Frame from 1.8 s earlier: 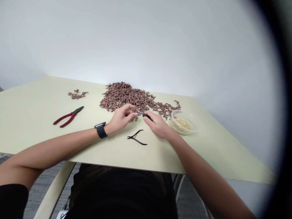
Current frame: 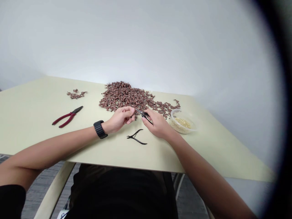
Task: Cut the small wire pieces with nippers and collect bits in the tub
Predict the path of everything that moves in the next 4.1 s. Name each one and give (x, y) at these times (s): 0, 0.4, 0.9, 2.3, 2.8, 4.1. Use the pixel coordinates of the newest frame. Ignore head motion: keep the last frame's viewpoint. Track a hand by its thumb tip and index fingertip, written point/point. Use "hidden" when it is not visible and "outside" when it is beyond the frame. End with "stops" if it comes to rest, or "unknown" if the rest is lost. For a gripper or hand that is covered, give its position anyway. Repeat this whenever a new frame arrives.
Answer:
black-handled nippers with silver jaws: (144, 115) (143, 115) (139, 118) (140, 115) (142, 110) (139, 118)
left hand: (136, 112)/(132, 115) (137, 111)/(133, 114) (134, 112)/(134, 108) (137, 111)/(133, 112) (135, 110)/(134, 108) (134, 113)/(133, 110)
right hand: (143, 118)/(144, 116) (142, 118)/(144, 119) (140, 114)/(138, 122) (140, 117)/(140, 121) (144, 112)/(144, 118) (139, 115)/(137, 122)

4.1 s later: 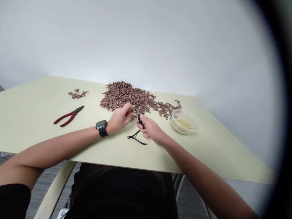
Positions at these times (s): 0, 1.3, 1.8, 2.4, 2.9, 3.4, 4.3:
black-handled nippers with silver jaws: (140, 119) (145, 114) (144, 113) (146, 110) (146, 114) stops
left hand: (135, 114)/(134, 110) (135, 109)/(132, 115) (138, 111)/(134, 111) (137, 111)/(135, 109) (137, 110)/(135, 111) (136, 109)/(136, 116) (135, 110)/(132, 116)
right hand: (140, 115)/(138, 123) (145, 118)/(145, 114) (143, 117)/(145, 117) (145, 113)/(146, 116) (145, 117)/(146, 113) stops

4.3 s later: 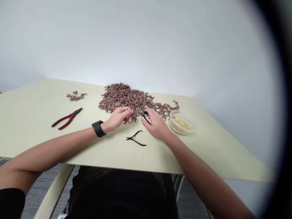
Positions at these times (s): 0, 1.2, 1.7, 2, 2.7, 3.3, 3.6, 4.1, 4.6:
black-handled nippers with silver jaws: (144, 114) (141, 116) (144, 115) (144, 115) (140, 116) (143, 116) (143, 116) (144, 114) (139, 118)
right hand: (143, 118)/(144, 114) (140, 117)/(141, 120) (143, 118)/(144, 114) (143, 119)/(143, 113) (139, 118)/(141, 120) (142, 120)/(142, 115) (143, 120)/(142, 115) (144, 118)/(144, 114) (139, 115)/(137, 121)

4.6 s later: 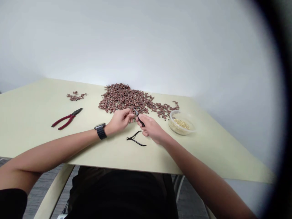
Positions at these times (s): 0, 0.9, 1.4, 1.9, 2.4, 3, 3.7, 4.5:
black-handled nippers with silver jaws: (139, 118) (144, 114) (143, 114) (142, 118) (144, 113) stops
right hand: (140, 115)/(137, 121) (144, 117)/(144, 115) (142, 117)/(143, 118) (142, 114)/(138, 120) (144, 117)/(144, 113) (141, 117)/(142, 118) (144, 113)/(141, 119) (144, 118)/(144, 114)

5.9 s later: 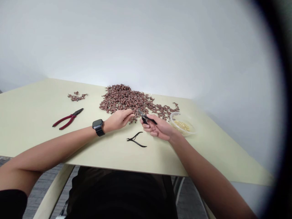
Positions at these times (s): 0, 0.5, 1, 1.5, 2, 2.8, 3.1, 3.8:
right hand: (147, 115)/(143, 123) (145, 119)/(146, 114) (145, 120)/(145, 114) (143, 119)/(144, 120) (145, 118)/(146, 116) (144, 120)/(145, 114) (143, 119)/(144, 119) (143, 119)/(144, 117)

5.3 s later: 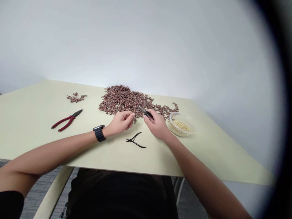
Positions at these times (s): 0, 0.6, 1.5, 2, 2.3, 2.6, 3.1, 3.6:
black-handled nippers with silver jaws: (146, 113) (144, 116) (142, 115) (142, 116) (142, 116) (142, 114) (142, 118) (142, 119)
left hand: (136, 114)/(132, 125) (135, 112)/(131, 124) (135, 114)/(132, 122) (135, 121)/(131, 119) (133, 121)/(128, 120) (134, 121)/(129, 121) (136, 121)/(131, 122) (136, 120)/(131, 121)
right hand: (144, 116)/(145, 116) (144, 120)/(144, 115) (141, 117)/(141, 120) (141, 120)/(141, 117) (142, 121)/(142, 114) (143, 118)/(142, 119) (144, 117)/(141, 123) (143, 118)/(140, 124)

